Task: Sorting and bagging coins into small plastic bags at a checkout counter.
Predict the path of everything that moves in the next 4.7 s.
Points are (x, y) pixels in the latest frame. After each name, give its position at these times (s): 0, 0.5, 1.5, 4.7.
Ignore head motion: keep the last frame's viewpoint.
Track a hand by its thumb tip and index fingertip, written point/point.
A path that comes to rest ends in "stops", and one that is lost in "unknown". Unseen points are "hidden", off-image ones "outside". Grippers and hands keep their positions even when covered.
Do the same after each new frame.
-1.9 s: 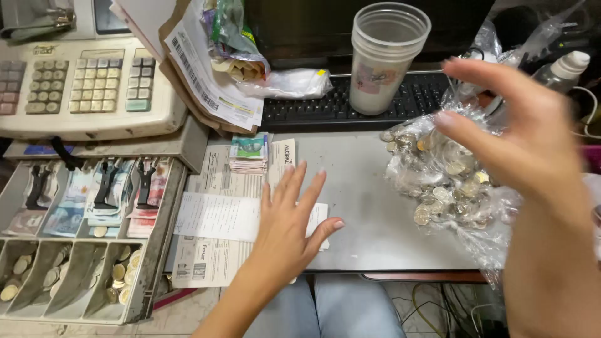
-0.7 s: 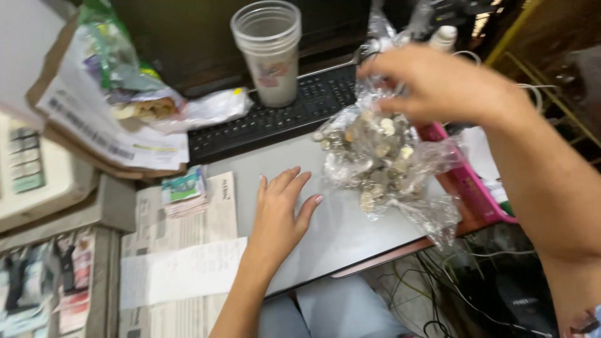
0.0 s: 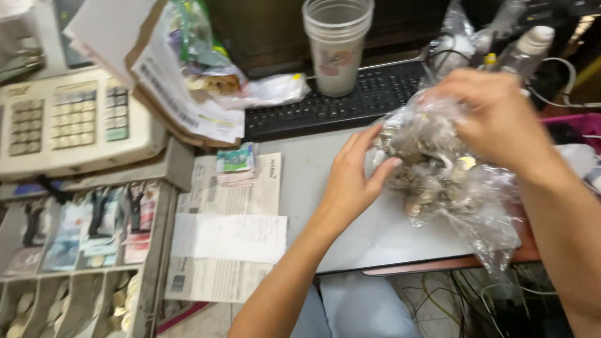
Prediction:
small clear plastic coin bag: (427, 136) (327, 165) (316, 160) (321, 167)
left hand: (399, 160)/(383, 123) (325, 167)/(321, 170) (312, 141)/(318, 142) (320, 157)/(316, 143)
right hand: (434, 115)/(423, 103) (328, 129)/(325, 129) (317, 143)/(310, 138) (401, 90)/(383, 67)

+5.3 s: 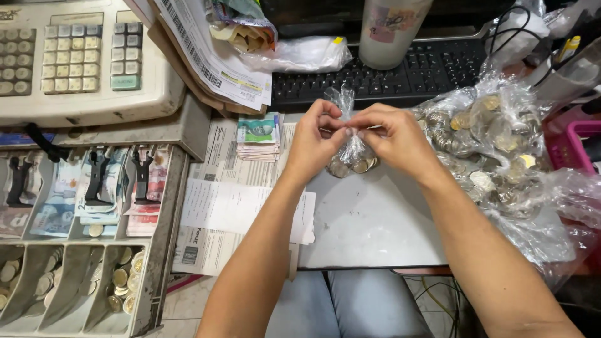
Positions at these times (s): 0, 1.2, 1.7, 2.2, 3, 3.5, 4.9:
left hand: (351, 133)/(342, 117) (345, 130)/(340, 124) (347, 131)/(352, 127) (343, 130)/(343, 131) stops
right hand: (359, 133)/(349, 126) (356, 127)/(352, 124) (355, 126)/(360, 130) (353, 128)/(359, 132) (347, 130)/(354, 131) stops

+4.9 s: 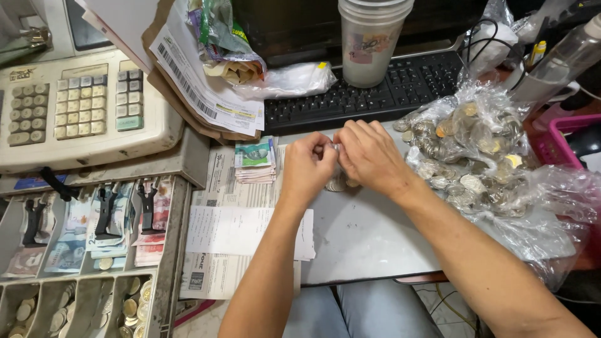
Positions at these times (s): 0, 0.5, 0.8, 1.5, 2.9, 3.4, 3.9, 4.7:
small clear plastic coin bag: (338, 175) (336, 171) (339, 173) (335, 168) (337, 161) (338, 159) (340, 157) (323, 144)
left hand: (330, 149)/(332, 151) (323, 143)/(324, 147) (325, 148)/(326, 153) (321, 145)/(326, 149) (325, 142)/(327, 147) (342, 134)/(340, 133) (315, 149)/(311, 152) (321, 141)/(316, 137)
right hand: (335, 146)/(344, 147) (331, 143)/(332, 141) (333, 144)/(335, 141) (339, 141)/(332, 137) (338, 143)/(340, 145) unknown

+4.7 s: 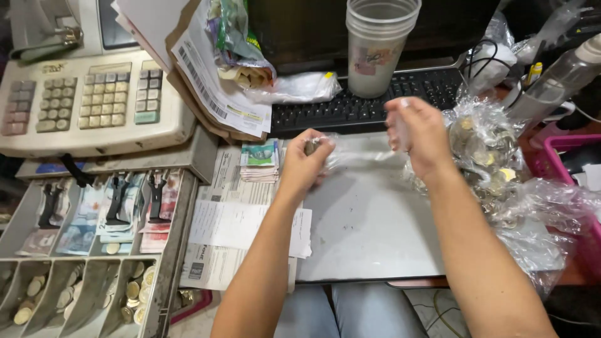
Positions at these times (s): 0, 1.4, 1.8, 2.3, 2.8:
small clear plastic coin bag: (336, 155) (358, 160) (358, 163) (342, 159) (360, 119)
left hand: (335, 151)/(330, 148) (335, 154)/(335, 145) (333, 157)/(339, 151) (344, 156)/(323, 134) (345, 165)/(345, 165)
right hand: (396, 108)/(391, 105) (362, 121)/(360, 127) (357, 124)/(356, 130) (341, 141)/(340, 146) (363, 93)/(354, 99)

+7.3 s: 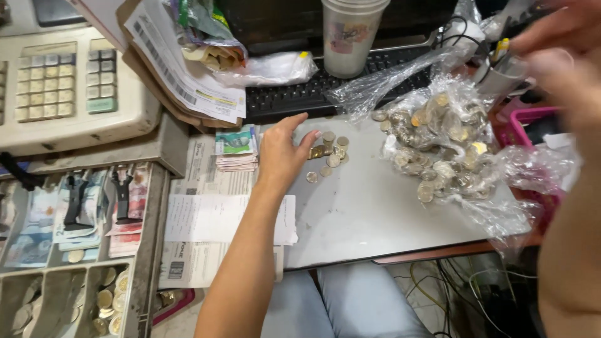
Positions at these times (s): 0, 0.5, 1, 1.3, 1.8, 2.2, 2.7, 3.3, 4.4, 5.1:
small knotted plastic bag of gold coins: (486, 158) (486, 158) (486, 158) (486, 158) (486, 158) (486, 158) (486, 158) (499, 163) (345, 169) (337, 166)
left hand: (317, 132)/(306, 114) (319, 131)/(306, 114) (319, 129)/(309, 115) (320, 132)/(310, 115) (320, 129)/(311, 116) (320, 129)/(313, 121) (319, 128)/(313, 121) (319, 128)/(313, 121) (344, 157)/(347, 142) (327, 140)/(329, 141)
right hand: (494, 65)/(509, 19) (434, 92)/(442, 53) (468, 91)/(468, 56) (455, 111)/(455, 98) (497, 59)/(480, 51) (476, 58)/(474, 74) (488, 63)/(492, 60) (538, 142)/(523, 138) (356, 113)/(347, 110) (335, 139)/(333, 137)

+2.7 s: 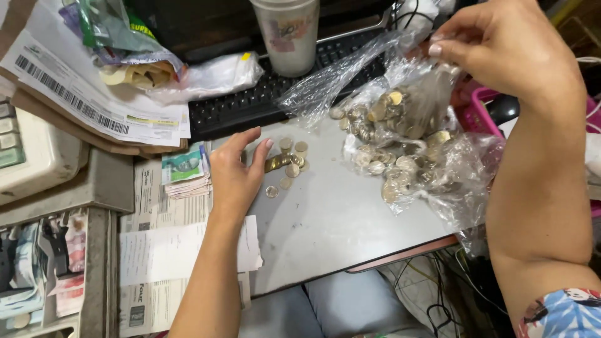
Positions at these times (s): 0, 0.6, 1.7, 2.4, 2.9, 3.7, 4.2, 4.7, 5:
small knotted plastic bag of gold coins: (446, 150) (459, 152) (303, 177) (296, 175) (293, 175) (295, 180) stops
left hand: (268, 139)/(262, 131) (268, 139)/(262, 131) (300, 165)/(301, 149) (282, 148)/(286, 148) (279, 149)/(284, 147) (274, 152)/(276, 152) stops
right hand: (435, 47)/(440, 42) (495, 127)/(480, 123) (304, 119)/(295, 115) (287, 149)/(285, 146) (282, 146)/(287, 144) (285, 152)/(288, 148) (279, 152)/(281, 150) (280, 146)/(285, 144) (280, 150)/(281, 148)

